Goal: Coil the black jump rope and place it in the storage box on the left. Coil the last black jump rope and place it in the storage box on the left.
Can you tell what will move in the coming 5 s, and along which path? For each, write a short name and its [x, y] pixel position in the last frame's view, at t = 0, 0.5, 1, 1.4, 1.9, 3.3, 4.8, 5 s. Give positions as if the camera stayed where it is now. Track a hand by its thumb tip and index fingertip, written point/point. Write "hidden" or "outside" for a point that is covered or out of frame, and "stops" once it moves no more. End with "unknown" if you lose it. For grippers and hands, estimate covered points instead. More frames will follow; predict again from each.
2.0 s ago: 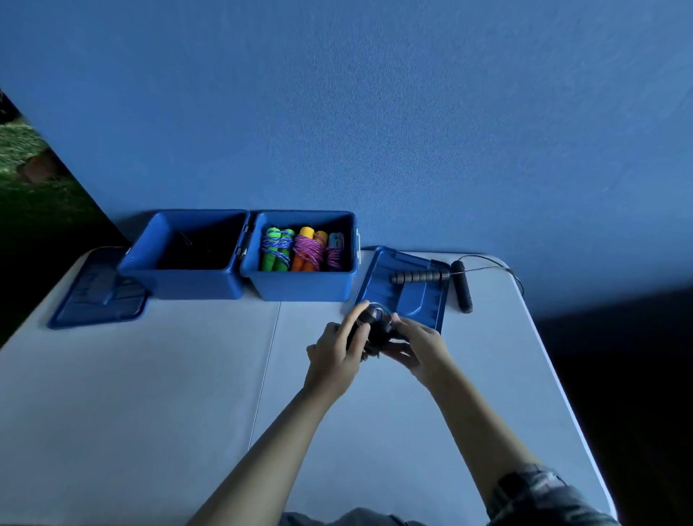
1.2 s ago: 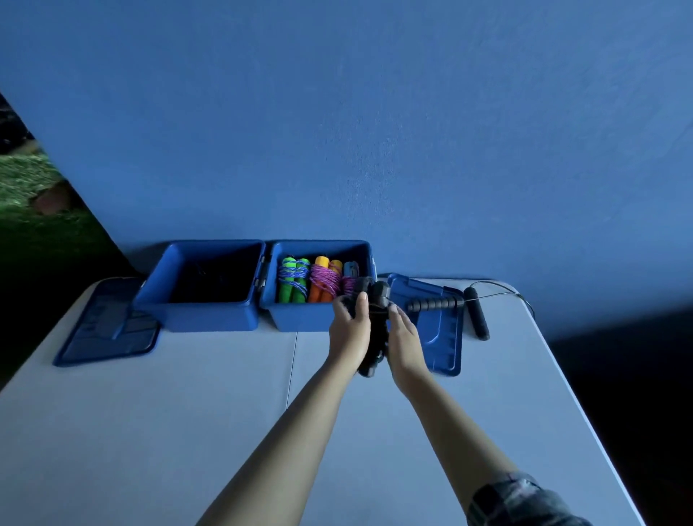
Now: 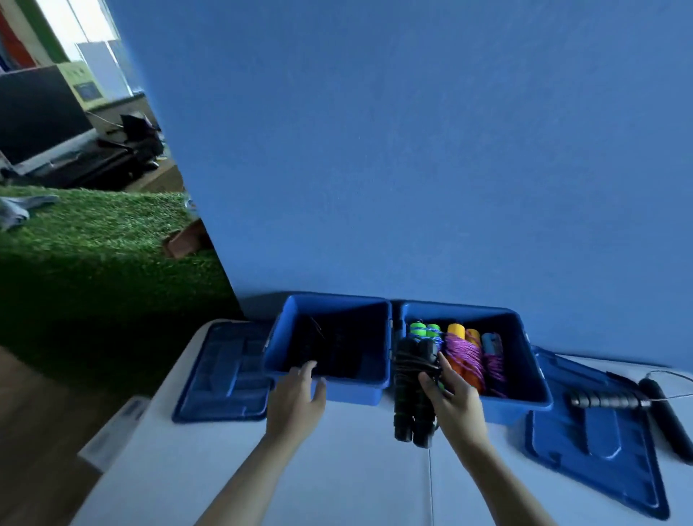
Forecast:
black jump rope with thick handles: [416, 390] [360, 339] [354, 344] [359, 346] [365, 344] stops
black jump rope with ribbed handles: [641, 405] [641, 405] [641, 405] [641, 405] [641, 405] [667, 417] [394, 524] [395, 523]
left hand: [324, 378]/[316, 368] [332, 357]/[343, 343] [333, 359]/[338, 334] [332, 353]/[336, 343] [356, 353]/[352, 345] [620, 428]/[627, 408] outside/[376, 514] outside/[372, 512]
right hand: [419, 379]/[431, 353] [358, 327]/[379, 307] [353, 348]/[373, 321] [357, 352]/[374, 320] [385, 352]/[387, 341] outside/[688, 443] outside outside

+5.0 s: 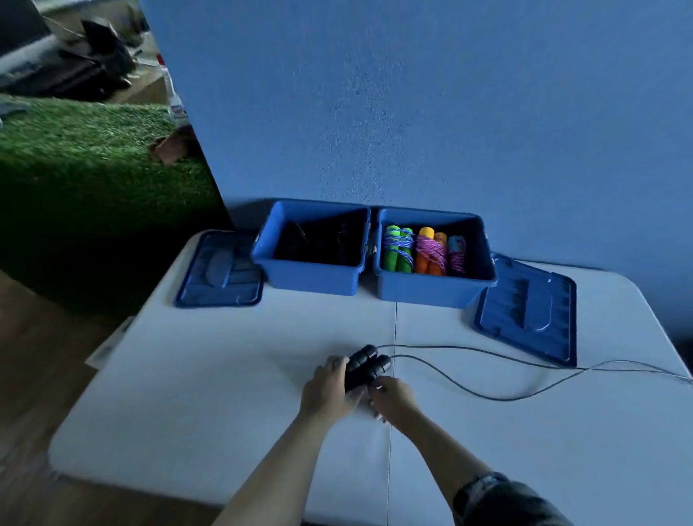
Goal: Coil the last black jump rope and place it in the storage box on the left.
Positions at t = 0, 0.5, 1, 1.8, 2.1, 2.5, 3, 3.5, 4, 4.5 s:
black jump rope with ribbed handles: [365, 369] [364, 384] [363, 377] [366, 296] [319, 263] [300, 269] [250, 270] [372, 344] [402, 346] [340, 252]
left hand: [359, 387]/[347, 363] [348, 432]/[349, 389] [350, 402]/[376, 384] [369, 312]/[382, 308] [321, 244]/[329, 234] [296, 249]/[308, 246] [260, 266]/[273, 258] [366, 351]/[367, 302] [381, 342]/[398, 312] [317, 260]/[314, 242]
right hand: [375, 393]/[367, 396] [397, 371]/[400, 342] [394, 362]/[385, 346] [403, 285]/[398, 278] [370, 291]/[359, 299] [346, 315]/[346, 339] [389, 343]/[394, 347] [422, 291]/[419, 303] [413, 322]/[404, 326] [366, 367]/[356, 373]

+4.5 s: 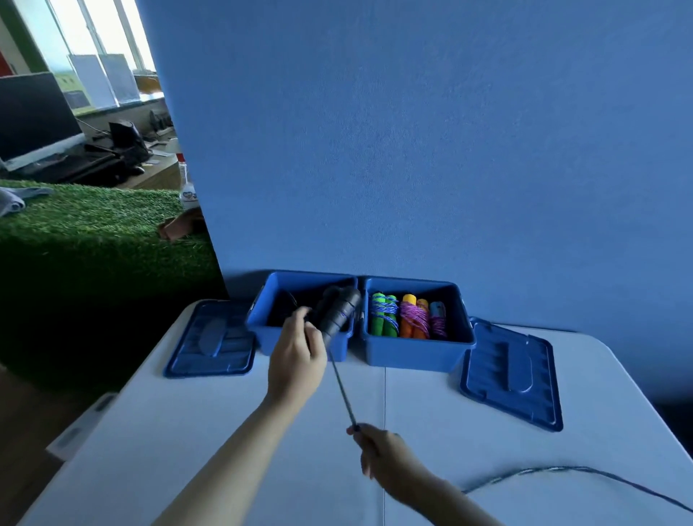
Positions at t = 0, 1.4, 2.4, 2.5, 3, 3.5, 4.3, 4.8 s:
black jump rope with ribbed handles: [329, 318] [331, 381] [368, 426] [374, 435] [376, 406] [338, 335] [339, 397] [371, 409]
left hand: [309, 325]/[306, 309] [337, 384]/[314, 394] [358, 423]/[355, 402] [370, 446]/[365, 411] [356, 393]/[371, 372] [321, 340]/[319, 322] [327, 393]/[333, 375] [360, 414]/[362, 384]
right hand: [354, 431]/[345, 438] [391, 390]/[390, 403] [372, 397]/[368, 399] [375, 402]/[369, 401] [381, 379]/[374, 381] [346, 401]/[335, 395] [362, 390]/[359, 403] [383, 387]/[379, 391]

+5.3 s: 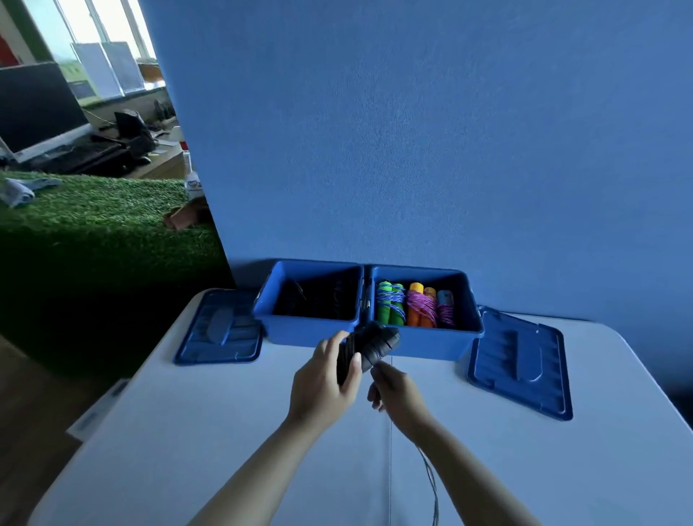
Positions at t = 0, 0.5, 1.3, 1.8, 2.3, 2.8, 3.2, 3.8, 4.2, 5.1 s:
black jump rope with ribbed handles: [364, 349] [336, 324] [364, 416] [369, 403] [340, 322] [338, 373] [369, 435] [373, 393] [334, 377] [363, 440]
left hand: [357, 355]/[347, 335] [330, 331]/[316, 319] [348, 413]/[357, 385] [368, 415]/[364, 376] [341, 325]/[318, 308] [339, 385]/[327, 365] [356, 438]/[367, 404] [376, 399]/[367, 369] [342, 384]/[319, 362] [363, 459]/[366, 424]
right hand: [375, 372]/[367, 381] [358, 394]/[351, 413] [374, 375]/[372, 388] [387, 388]/[381, 394] [361, 385]/[354, 391] [366, 404]/[369, 420] [375, 390]/[373, 399] [393, 401]/[385, 407] [368, 424]/[373, 430] [373, 402]/[375, 398]

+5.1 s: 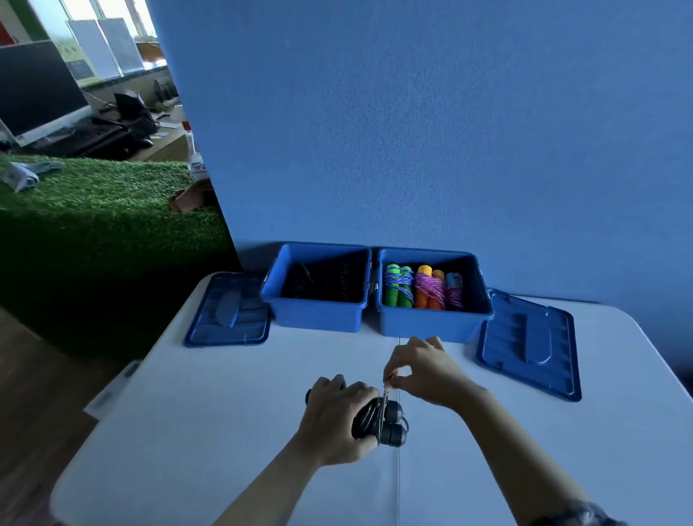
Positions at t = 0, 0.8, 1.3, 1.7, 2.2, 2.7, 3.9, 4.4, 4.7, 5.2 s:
black jump rope with ribbed handles: [374, 420] [381, 396] [378, 378] [375, 385] [381, 389] [376, 394] [371, 395] [360, 368] [363, 334] [327, 276]
left hand: [373, 437]/[376, 404] [388, 400]/[386, 366] [386, 373]/[376, 356] [370, 360]/[365, 348] [381, 353]/[373, 350] [368, 345]/[371, 347] [360, 351]/[370, 345] [349, 330]/[347, 325] [352, 299]/[342, 294] [298, 282]/[293, 267]
right hand: [383, 382]/[385, 379] [391, 368]/[384, 387] [396, 365]/[381, 367] [388, 377]/[375, 354] [394, 364]/[387, 337] [384, 368]/[389, 331] [371, 433]/[382, 333] [339, 400]/[379, 336] [348, 363]/[373, 311] [316, 296]/[337, 263]

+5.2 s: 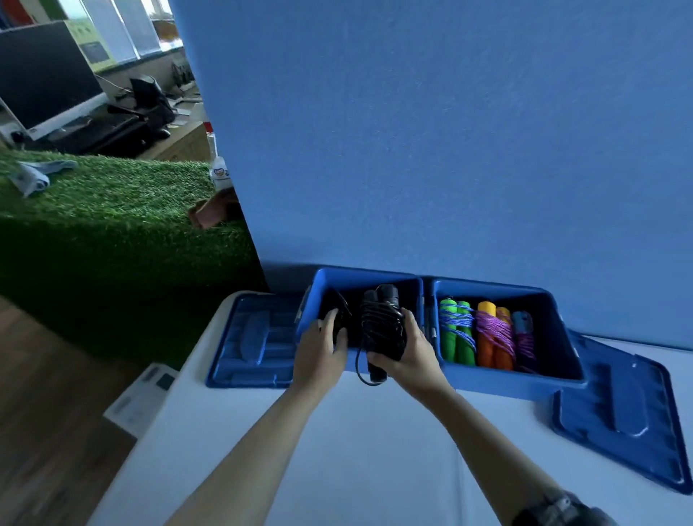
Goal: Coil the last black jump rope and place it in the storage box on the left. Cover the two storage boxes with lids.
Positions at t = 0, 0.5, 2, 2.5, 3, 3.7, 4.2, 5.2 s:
black jump rope with ribbed handles: [381, 329] [340, 305] [356, 314] [356, 314] [356, 314] [356, 314] hidden hidden
blue box lid with black handle: [256, 339] [256, 339] [256, 339] [249, 328] [259, 310] [297, 287] [351, 333] [349, 361]
blue storage box: [361, 320] [361, 320] [361, 320] [361, 320] [361, 320] [361, 320] [361, 320] [341, 347]
left hand: [343, 330]/[335, 308] [313, 312]/[308, 296] [293, 435]/[280, 397] [270, 381]/[278, 344] [216, 295]/[218, 276] [196, 258]/[205, 242] [281, 299]/[279, 301] [292, 333]/[277, 321]
right hand: [368, 356]/[392, 311] [326, 329]/[353, 310] [352, 339]/[373, 320] [354, 342]/[372, 330] [358, 344]/[377, 327] [366, 350]/[408, 321] [381, 363]/[387, 349] [316, 380]/[335, 345]

